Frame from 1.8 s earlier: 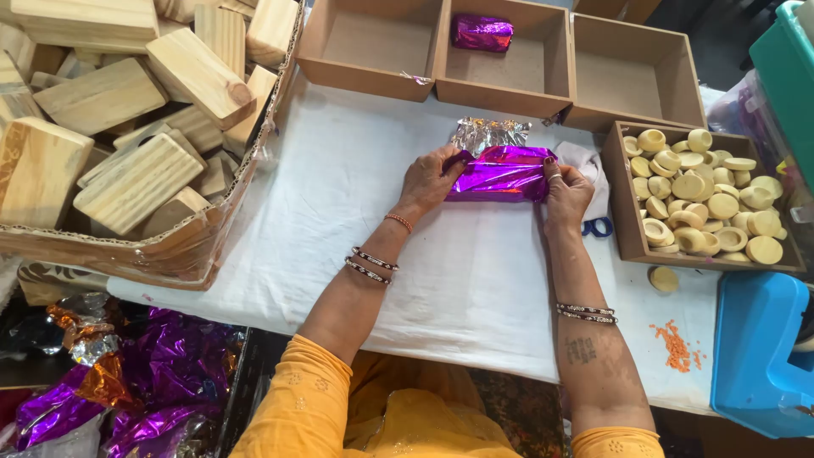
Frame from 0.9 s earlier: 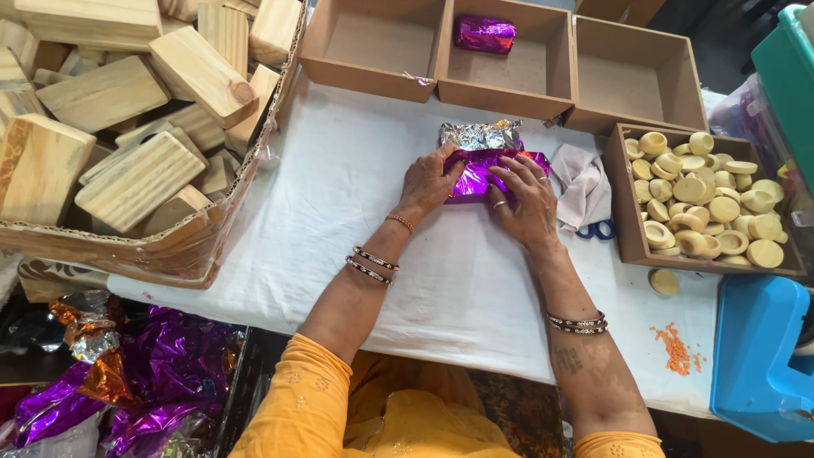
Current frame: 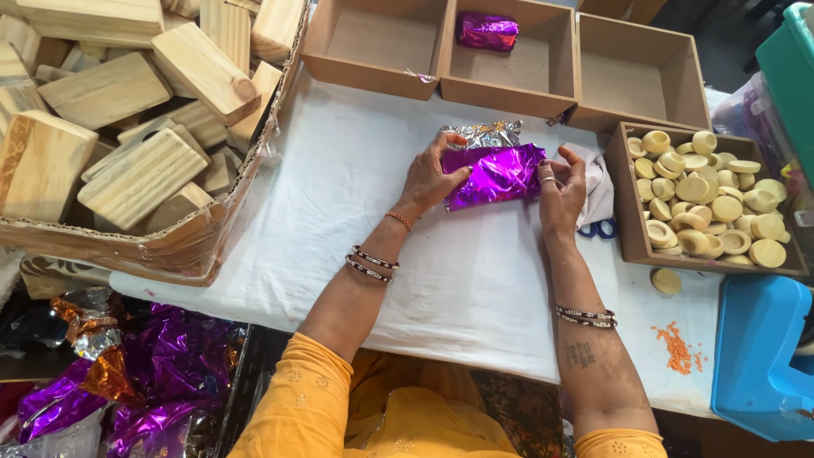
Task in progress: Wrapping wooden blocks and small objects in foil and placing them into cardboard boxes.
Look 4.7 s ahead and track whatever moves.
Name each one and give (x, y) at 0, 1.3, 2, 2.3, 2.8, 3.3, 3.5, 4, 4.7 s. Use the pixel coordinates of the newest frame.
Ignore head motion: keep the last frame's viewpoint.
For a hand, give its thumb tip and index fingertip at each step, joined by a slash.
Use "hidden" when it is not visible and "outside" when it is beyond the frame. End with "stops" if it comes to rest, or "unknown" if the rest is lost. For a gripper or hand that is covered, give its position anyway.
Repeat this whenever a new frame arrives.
left hand: (469, 171)/(462, 142) (459, 178)/(471, 157) (466, 186)/(470, 171) (461, 169)/(460, 158) (454, 162)/(445, 156) (497, 182)/(499, 153) (493, 200)/(493, 164) (489, 201)/(489, 167) (476, 159)/(471, 151)
right hand: (544, 163)/(559, 148) (564, 181)/(568, 172) (562, 181)/(565, 173) (561, 173)/(567, 161) (508, 182)/(503, 162) (502, 184)/(499, 164) (504, 180)/(507, 152) (502, 176)/(502, 162) (501, 177)/(496, 167)

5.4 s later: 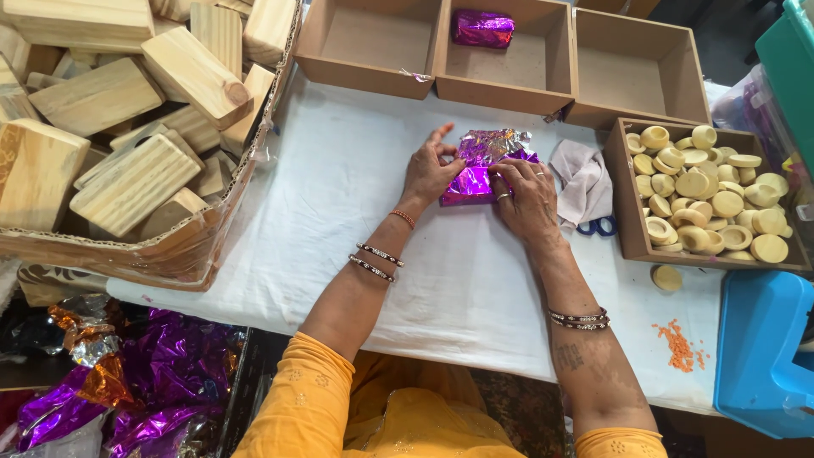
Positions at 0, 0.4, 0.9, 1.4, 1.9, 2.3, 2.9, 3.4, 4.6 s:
left hand: (463, 162)/(450, 123) (454, 147)/(457, 143) (472, 160)/(473, 153) (465, 165)/(471, 161) (471, 179)/(479, 182) (484, 201)/(490, 160) (475, 194)/(473, 173) (469, 190)/(469, 172) (478, 189)/(486, 174)
right hand: (496, 177)/(492, 167) (473, 202)/(491, 166) (474, 206)/(491, 166) (471, 204)/(500, 162) (512, 182)/(533, 135) (513, 181)/(509, 168) (518, 185)/(510, 175) (516, 193)/(511, 168) (544, 176)/(538, 148)

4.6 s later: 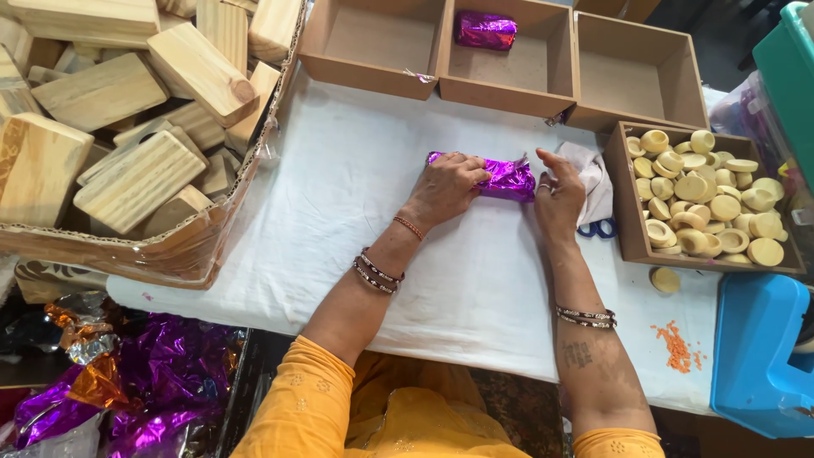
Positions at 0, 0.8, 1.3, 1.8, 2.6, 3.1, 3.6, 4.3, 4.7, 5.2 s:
left hand: (480, 189)/(488, 175) (479, 187)/(487, 175) (479, 187)/(487, 178) (480, 184)/(485, 177) (468, 188)/(471, 175) (438, 155)/(440, 141) (473, 191)/(475, 170) (476, 190)/(477, 171) (476, 188)/(480, 174) (475, 189)/(478, 180)
right hand: (545, 178)/(540, 150) (534, 176)/(530, 167) (534, 182)/(540, 144) (534, 187)/(524, 179) (501, 195)/(495, 181) (502, 196)/(494, 182) (521, 193)/(511, 173) (496, 194)/(492, 165) (496, 194)/(488, 179) (520, 179)/(535, 149)

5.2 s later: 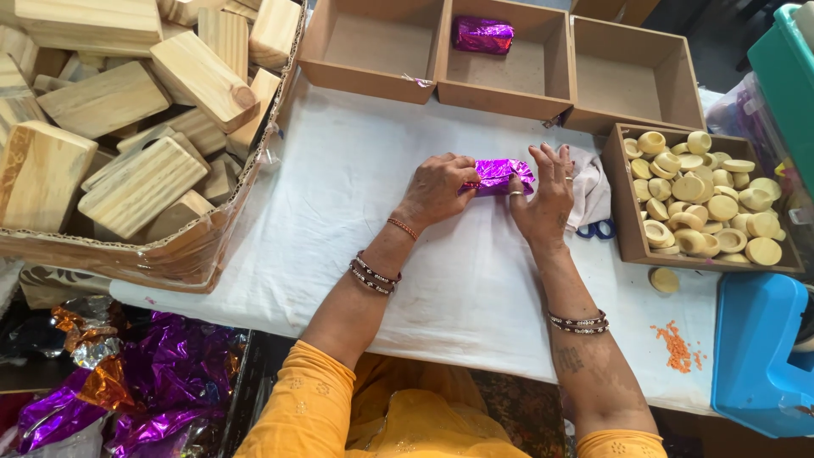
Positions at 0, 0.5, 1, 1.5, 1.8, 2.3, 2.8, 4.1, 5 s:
piece of clear tape: hidden hidden hidden hidden hidden hidden hidden (804, 389) outside
right hand: (517, 180)/(532, 149) (534, 188)/(522, 163) (513, 188)/(505, 164) (493, 192)/(493, 181) (496, 193)/(493, 184) (518, 180)/(521, 175) (519, 203)/(520, 194) outside outside

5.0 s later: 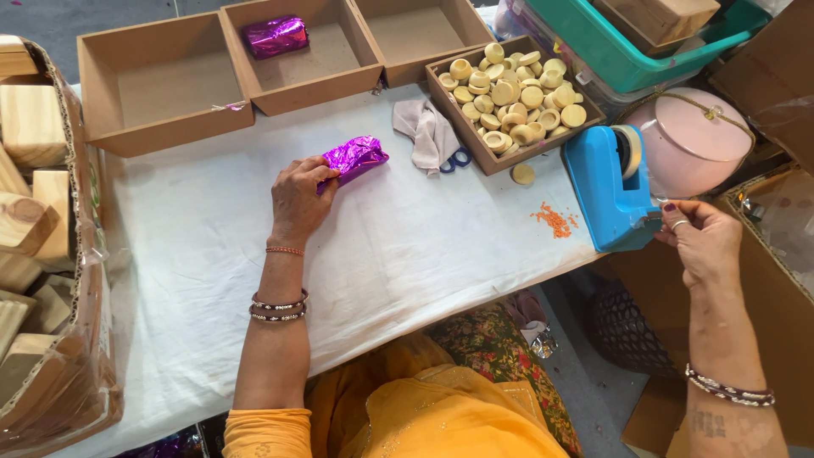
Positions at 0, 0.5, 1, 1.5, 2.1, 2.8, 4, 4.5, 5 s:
piece of clear tape: (659, 201) (661, 215) (659, 230) (652, 230) (655, 228) (656, 227) (381, 184) (348, 171) (348, 172)
right hand: (665, 206)/(665, 207) (666, 220)/(664, 220) (661, 231)/(661, 230) (654, 232)/(655, 232) (656, 231)/(658, 231) (657, 229)/(660, 230) (381, 185)/(379, 187) (351, 168)/(352, 173) (350, 166)/(357, 175)

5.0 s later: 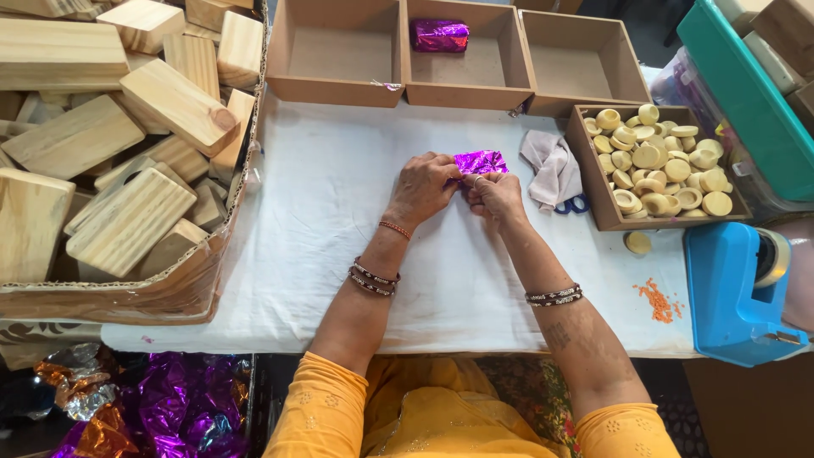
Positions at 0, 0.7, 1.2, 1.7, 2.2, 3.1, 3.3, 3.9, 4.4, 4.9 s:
block wrapped in purple foil: (471, 167) (470, 166) (470, 167) (467, 171) (466, 164) (499, 167) (500, 169) (484, 178) (484, 166) (473, 170)
left hand: (456, 184)/(456, 178) (457, 180)/(461, 172) (454, 183)/(461, 171) (460, 194)/(459, 158) (453, 183)/(453, 141) (493, 188)/(484, 146) (450, 166)/(467, 147) (477, 180)/(472, 150) (478, 182)/(470, 147) (474, 177)/(457, 142)
right hand: (468, 174)/(471, 184) (467, 175)/(471, 185) (470, 185)/(477, 196) (494, 177)/(495, 193) (499, 174)/(496, 186) (522, 158)/(502, 172) (533, 157)/(519, 175) (501, 170)/(490, 174) (497, 175)/(498, 159) (482, 181)/(481, 166)

